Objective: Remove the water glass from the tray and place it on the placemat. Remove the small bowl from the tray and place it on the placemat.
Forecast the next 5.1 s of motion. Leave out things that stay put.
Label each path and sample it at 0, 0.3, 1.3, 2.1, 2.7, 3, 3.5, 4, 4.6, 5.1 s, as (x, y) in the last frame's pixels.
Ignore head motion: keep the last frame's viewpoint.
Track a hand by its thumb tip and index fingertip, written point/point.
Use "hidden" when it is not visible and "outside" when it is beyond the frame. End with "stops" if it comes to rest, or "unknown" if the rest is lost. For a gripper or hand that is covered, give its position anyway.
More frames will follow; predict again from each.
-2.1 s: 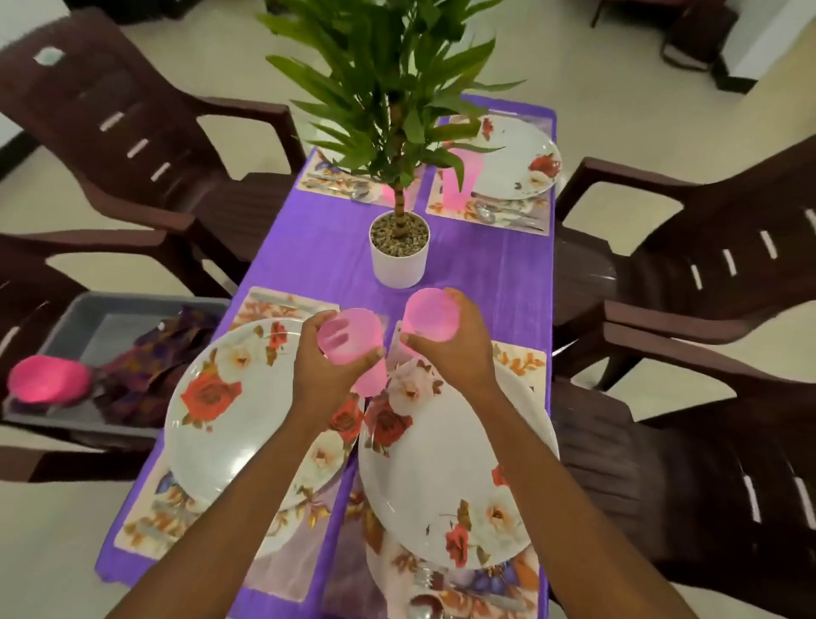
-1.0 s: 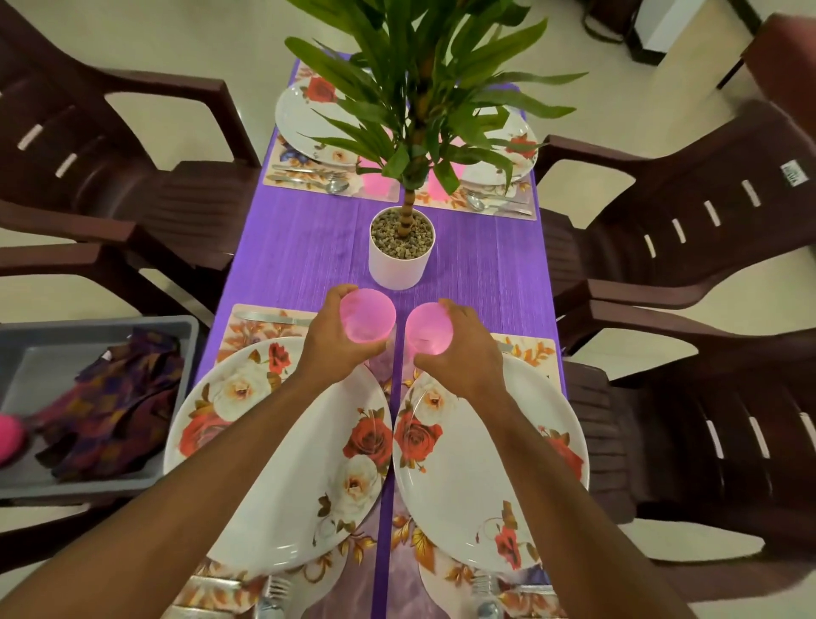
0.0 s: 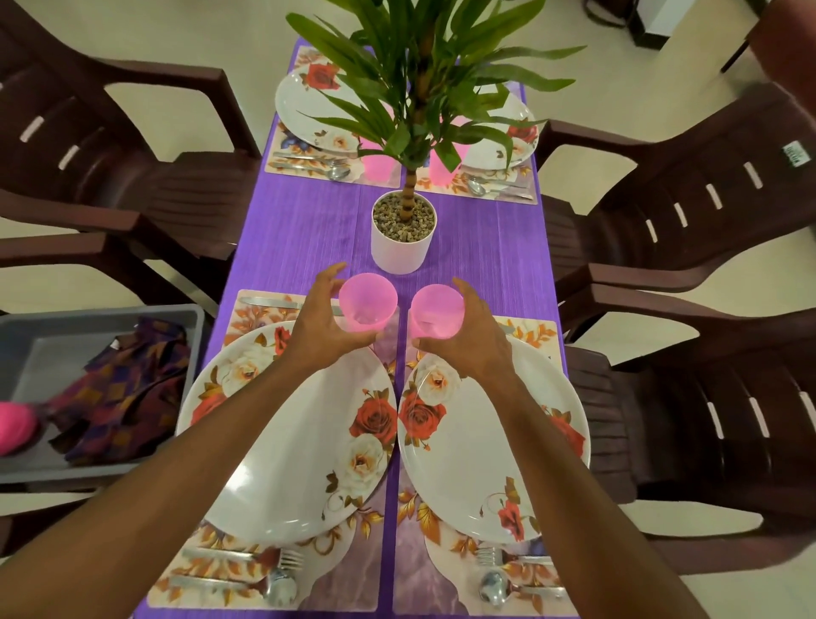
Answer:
small pink bowl: (12, 428) (12, 428) (12, 428) (12, 428) (5, 427) (28, 433) (23, 436) outside outside outside
left hand: (384, 334)/(344, 265) (355, 333)/(321, 291) (51, 571)/(50, 561) outside outside outside outside outside outside outside
right hand: (409, 339)/(456, 279) (437, 350)/(477, 316) (149, 551)/(155, 548) outside/(14, 418) (10, 427)/(12, 407) (29, 429)/(35, 420) (8, 431)/(17, 422) outside outside outside

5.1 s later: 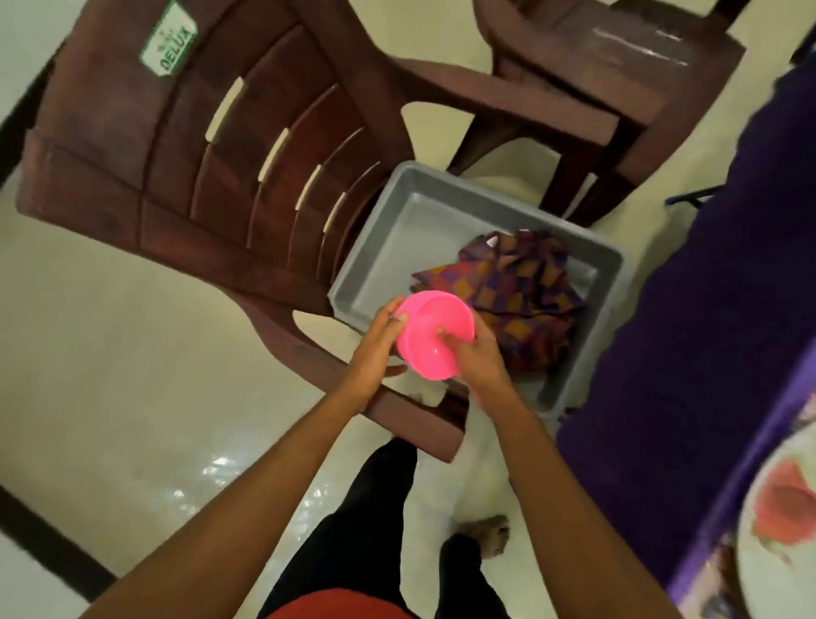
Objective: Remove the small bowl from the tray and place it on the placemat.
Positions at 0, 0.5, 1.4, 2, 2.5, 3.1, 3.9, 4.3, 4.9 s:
small pink bowl: (436, 334) (555, 526) outside outside outside outside outside stops
small pink bowl: hidden hidden (732, 588) outside outside outside outside outside outside
left hand: (404, 314)/(406, 299) (530, 491)/(555, 475) outside outside outside outside outside outside outside
right hand: (431, 330)/(444, 307) (614, 551)/(601, 473) outside outside outside outside outside outside outside

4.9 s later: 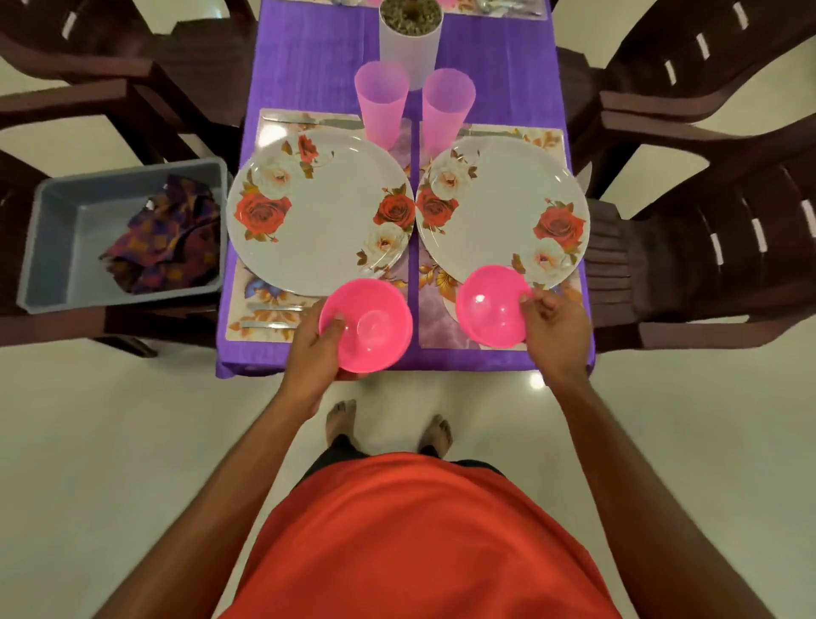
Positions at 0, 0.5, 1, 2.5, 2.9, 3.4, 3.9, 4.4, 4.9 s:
small pink bowl: (495, 306) (457, 310) (465, 312) stops
small pink bowl: (366, 325) (424, 353) (448, 349) outside outside outside outside outside outside
left hand: (341, 316)/(338, 292) (397, 346)/(390, 323) (422, 344)/(407, 318) outside outside outside outside outside outside
right hand: (527, 294)/(526, 289) (484, 289)/(478, 289) (503, 289)/(499, 292) outside outside outside outside outside outside

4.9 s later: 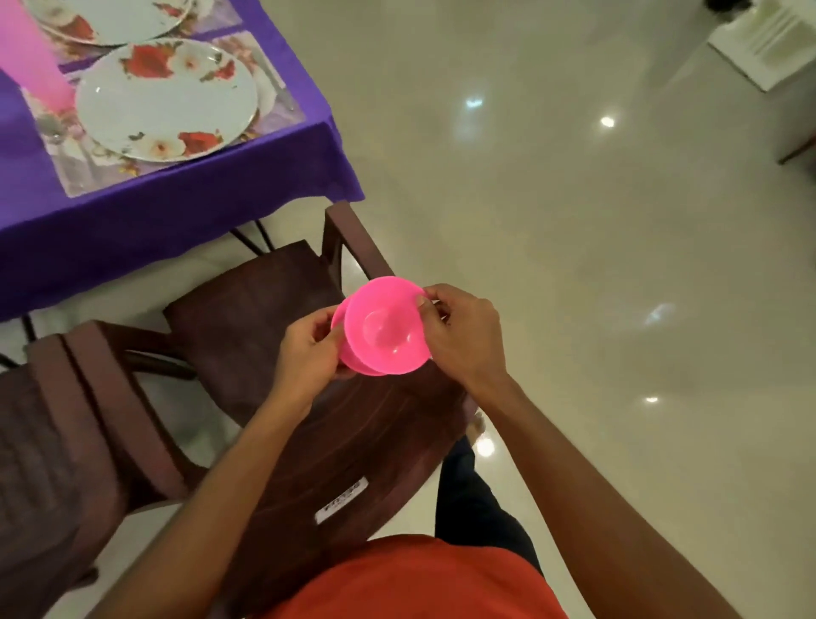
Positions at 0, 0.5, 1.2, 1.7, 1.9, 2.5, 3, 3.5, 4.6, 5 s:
small pink bowl: (390, 324) (464, 199) (351, 50) outside outside (235, 23) stops
small pink bowl: (357, 347) (438, 239) (332, 101) (291, 67) (289, 72) (277, 62) (271, 51) outside (234, 4) (224, 10)
left hand: (349, 318)/(354, 305) (430, 217)/(428, 206) (325, 82)/(316, 81) (278, 53)/(264, 59) (273, 67)/(261, 62) (262, 62)/(246, 53) (256, 51)/(242, 43) outside outside/(241, 9) outside/(232, 15)
right hand: (424, 298)/(419, 297) (477, 175)/(468, 182) (351, 29)/(350, 41) outside outside/(258, 1) (237, 7)/(239, 18) (235, 9)/(239, 21) outside outside outside

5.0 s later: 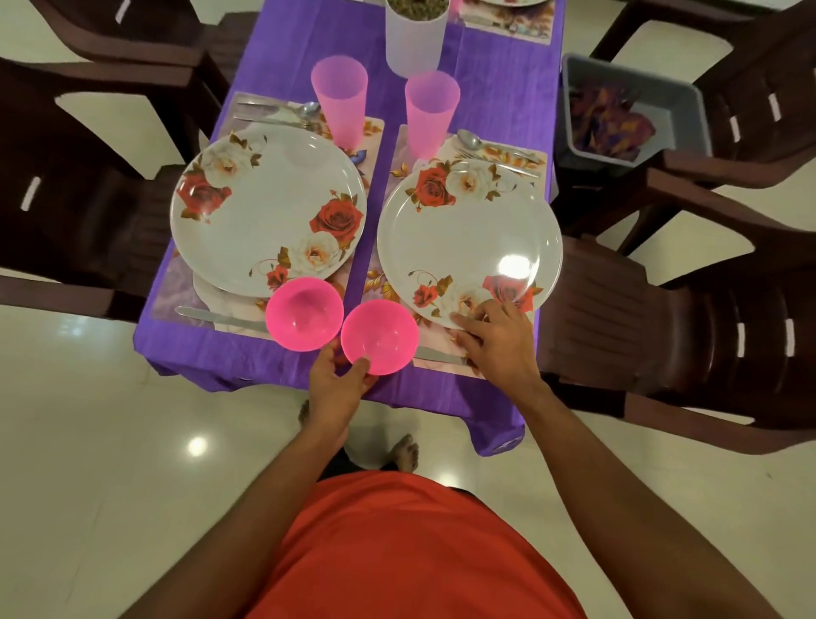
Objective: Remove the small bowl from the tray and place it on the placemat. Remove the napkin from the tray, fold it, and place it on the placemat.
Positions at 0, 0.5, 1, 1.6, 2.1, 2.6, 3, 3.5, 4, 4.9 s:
small pink bowl: (379, 337) (383, 325) stops
left hand: (367, 360)/(350, 333) (377, 344)/(363, 329) (379, 338)/(374, 333) (378, 369)/(380, 373) (455, 367)/(460, 371) (594, 334)/(606, 335) (654, 278)/(659, 281) (603, 151)/(608, 149) (564, 124)/(559, 122) (564, 125)/(564, 127)
right hand: (460, 329)/(463, 315) (457, 332)/(462, 317) (455, 331)/(461, 315) (453, 330)/(461, 316) (464, 318)/(461, 308) (601, 327)/(593, 318) (686, 271)/(678, 267) (679, 128)/(670, 123) (596, 146)/(589, 133) (646, 99)/(638, 97)

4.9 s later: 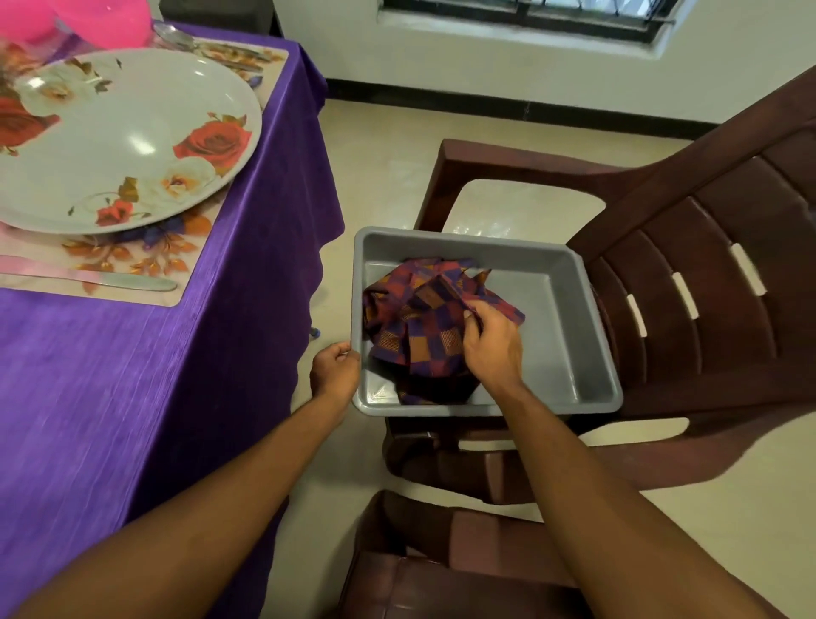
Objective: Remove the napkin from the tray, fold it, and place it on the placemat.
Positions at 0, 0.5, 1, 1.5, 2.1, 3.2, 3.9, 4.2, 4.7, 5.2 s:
purple and orange checkered napkin: (431, 325) (450, 309) (440, 375) (428, 377) (435, 375) (484, 536) outside outside hidden outside
left hand: (350, 354)/(358, 350) (360, 316)/(371, 324) (360, 380)/(365, 387) (370, 366)/(373, 368) (390, 353)/(383, 356) (442, 489)/(443, 518) unknown
right hand: (470, 314)/(460, 307) (487, 314)/(464, 291) (388, 469)/(374, 461) (418, 423)/(416, 417) (512, 406)/(521, 407) (435, 597)/(415, 569) outside outside outside outside

